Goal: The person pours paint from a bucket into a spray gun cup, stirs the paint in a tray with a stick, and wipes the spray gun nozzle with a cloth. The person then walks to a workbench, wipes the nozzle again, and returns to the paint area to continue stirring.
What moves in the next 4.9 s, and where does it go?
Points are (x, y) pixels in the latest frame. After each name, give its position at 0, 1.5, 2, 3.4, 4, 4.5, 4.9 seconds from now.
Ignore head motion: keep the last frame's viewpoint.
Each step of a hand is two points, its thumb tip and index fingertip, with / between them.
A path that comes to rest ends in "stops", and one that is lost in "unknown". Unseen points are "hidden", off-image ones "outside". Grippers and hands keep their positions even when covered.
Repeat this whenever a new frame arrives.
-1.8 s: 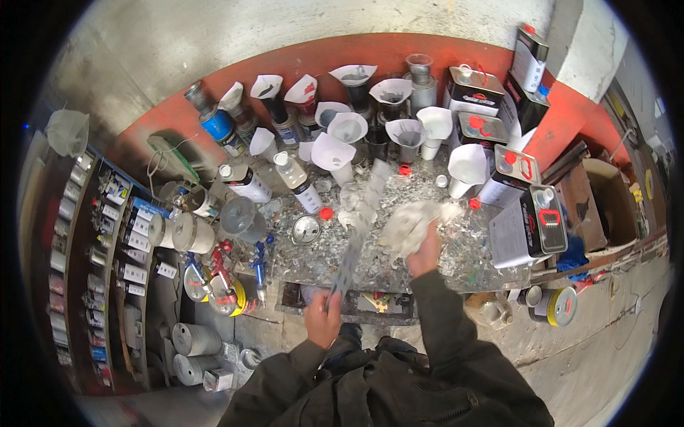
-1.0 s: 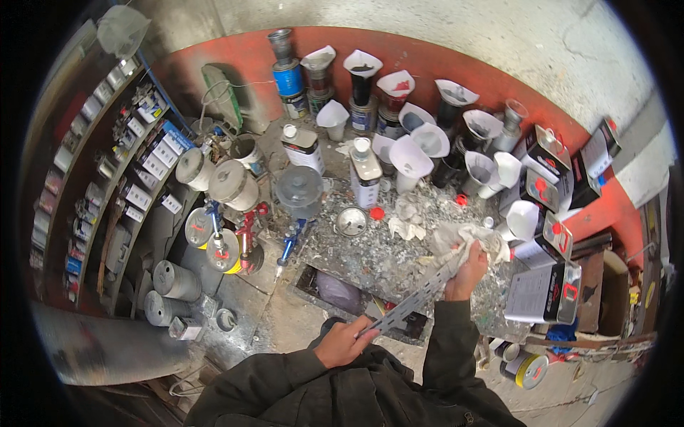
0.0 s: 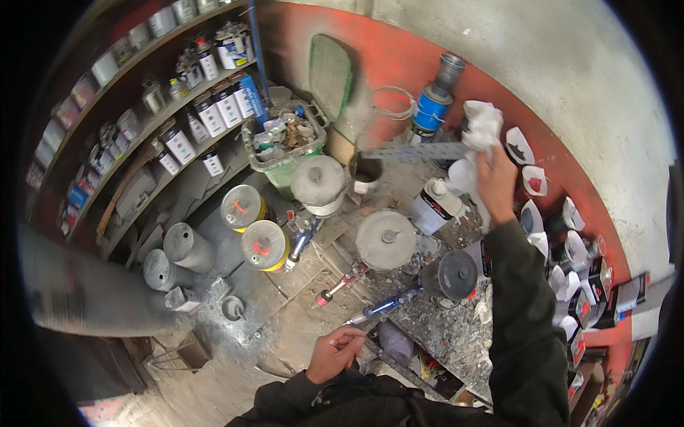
off-white wiping cloth: (482, 126) (511, 331) (517, 336) (507, 337) stops
plastic cup with white paper strainer: (560, 330) (560, 330) (560, 330) (560, 330) (557, 329) (559, 335) (376, 365)
left hand: (360, 340)/(364, 335) (441, 370)/(441, 367) (463, 378)/(462, 376) (467, 377)/(466, 375) (459, 380)/(457, 378) (437, 388)/(436, 385) (324, 389)/(325, 385)
right hand: (485, 150)/(489, 147) (512, 333)/(500, 338) (515, 333)/(509, 336) (525, 347)/(527, 345) (532, 326)/(543, 330) (524, 343)/(534, 335) (368, 365)/(367, 348)

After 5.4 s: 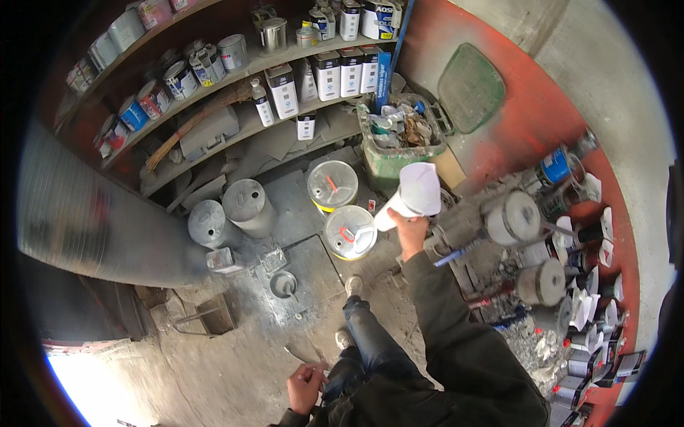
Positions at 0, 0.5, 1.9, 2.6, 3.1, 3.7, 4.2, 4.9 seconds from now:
plastic cup with white paper strainer: (413, 194) (406, 105) (378, 92) hidden hidden hidden hidden hidden
plastic cup with pale lilac paper strainer: (574, 306) (574, 306) (574, 306) (574, 306) (575, 313) (574, 328) (582, 373) (581, 355)
left hand: (320, 367)/(322, 367) (303, 297)/(305, 302) (293, 290)/(296, 294) (378, 343)/(365, 348) (460, 381)/(451, 388) (486, 378)/(477, 386) (484, 380)/(476, 387) (482, 385)/(473, 393)
right hand: (389, 212)/(403, 201) (395, 120)/(407, 117) (359, 142)/(367, 135) (496, 371)/(485, 377) (552, 319)/(561, 319) (551, 329)/(559, 325) (568, 369)/(571, 371) (567, 350)/(570, 355)

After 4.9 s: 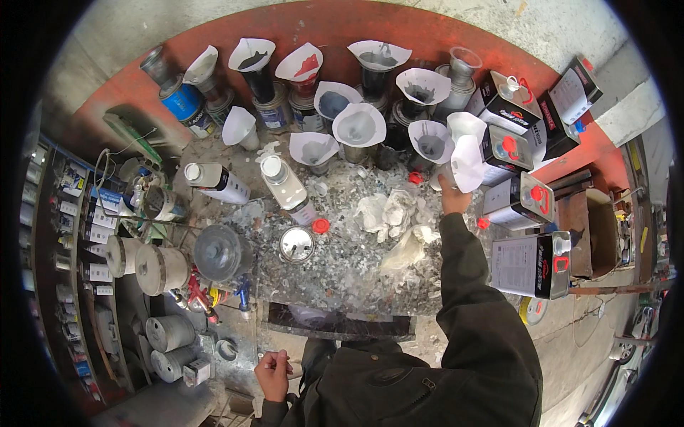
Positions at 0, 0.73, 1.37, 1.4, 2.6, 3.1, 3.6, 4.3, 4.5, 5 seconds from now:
off-white wiping cloth: (408, 248) (408, 248) (408, 248) (408, 248) (408, 248) (408, 248) (445, 275) (423, 297) (433, 286) (485, 286)
crumpled stained white rag: (388, 213) (388, 213) (384, 223) (384, 222) (356, 217) stops
left hand: (282, 351)/(285, 362) (285, 352)/(288, 361) (288, 355)/(291, 364) (289, 354)/(292, 363) (349, 347)/(347, 339) (383, 293)/(381, 287) (393, 243)/(410, 233) (446, 290)/(440, 250) (446, 298)/(448, 261) (458, 326)/(467, 259)
right hand: (440, 176)/(458, 171) (375, 192)/(379, 186) (396, 233)/(393, 220) (397, 230)/(395, 216) (448, 320)/(444, 327) (426, 246)/(439, 229) (455, 265)/(453, 262) (439, 277)/(443, 274) (446, 267)/(450, 266) (474, 275)/(480, 267)

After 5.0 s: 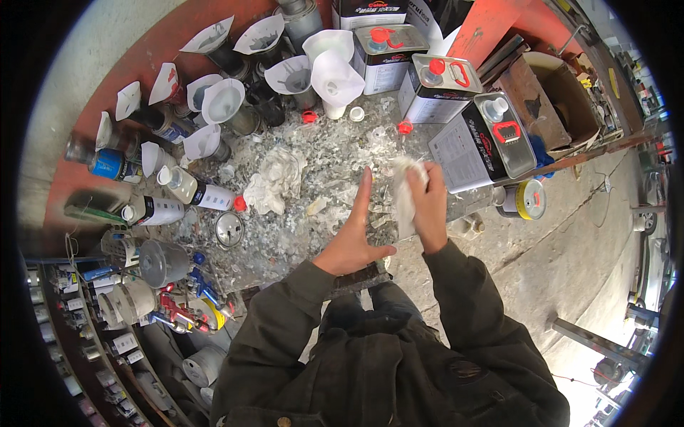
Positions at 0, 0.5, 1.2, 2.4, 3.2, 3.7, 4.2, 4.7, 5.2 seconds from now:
off-white wiping cloth: (405, 192) (375, 203) (384, 218) hidden hidden hidden hidden hidden hidden
left hand: (395, 250)/(367, 170) (397, 264)/(392, 205) (387, 261)/(360, 180) (488, 351)/(496, 339) outside outside outside outside outside
right hand: (390, 185)/(398, 174) (364, 208)/(380, 190) (373, 208)/(378, 188) (476, 422)/(472, 420) outside outside outside outside outside

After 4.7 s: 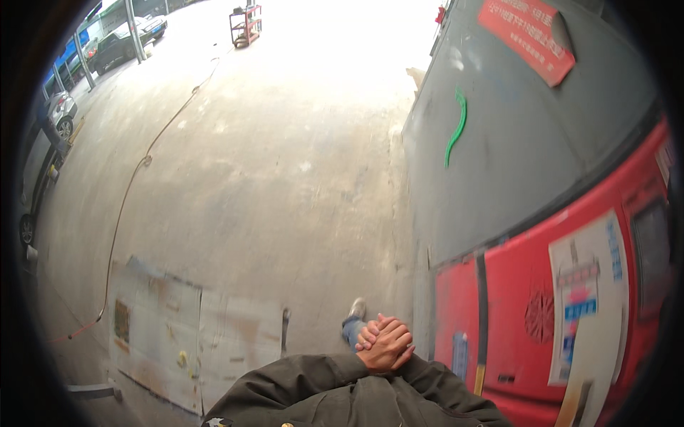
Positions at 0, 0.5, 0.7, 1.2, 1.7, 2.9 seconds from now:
left hand: (410, 351)/(409, 342) (381, 136)/(375, 135) (370, 91)/(367, 95) (385, 46)/(384, 43) (392, 32)/(391, 31) (429, 25)/(430, 25)
right hand: (400, 323)/(385, 329) (361, 133)/(343, 143) (360, 97)/(348, 104) (378, 48)/(366, 51) (383, 30)/(381, 32) (427, 25)/(423, 24)

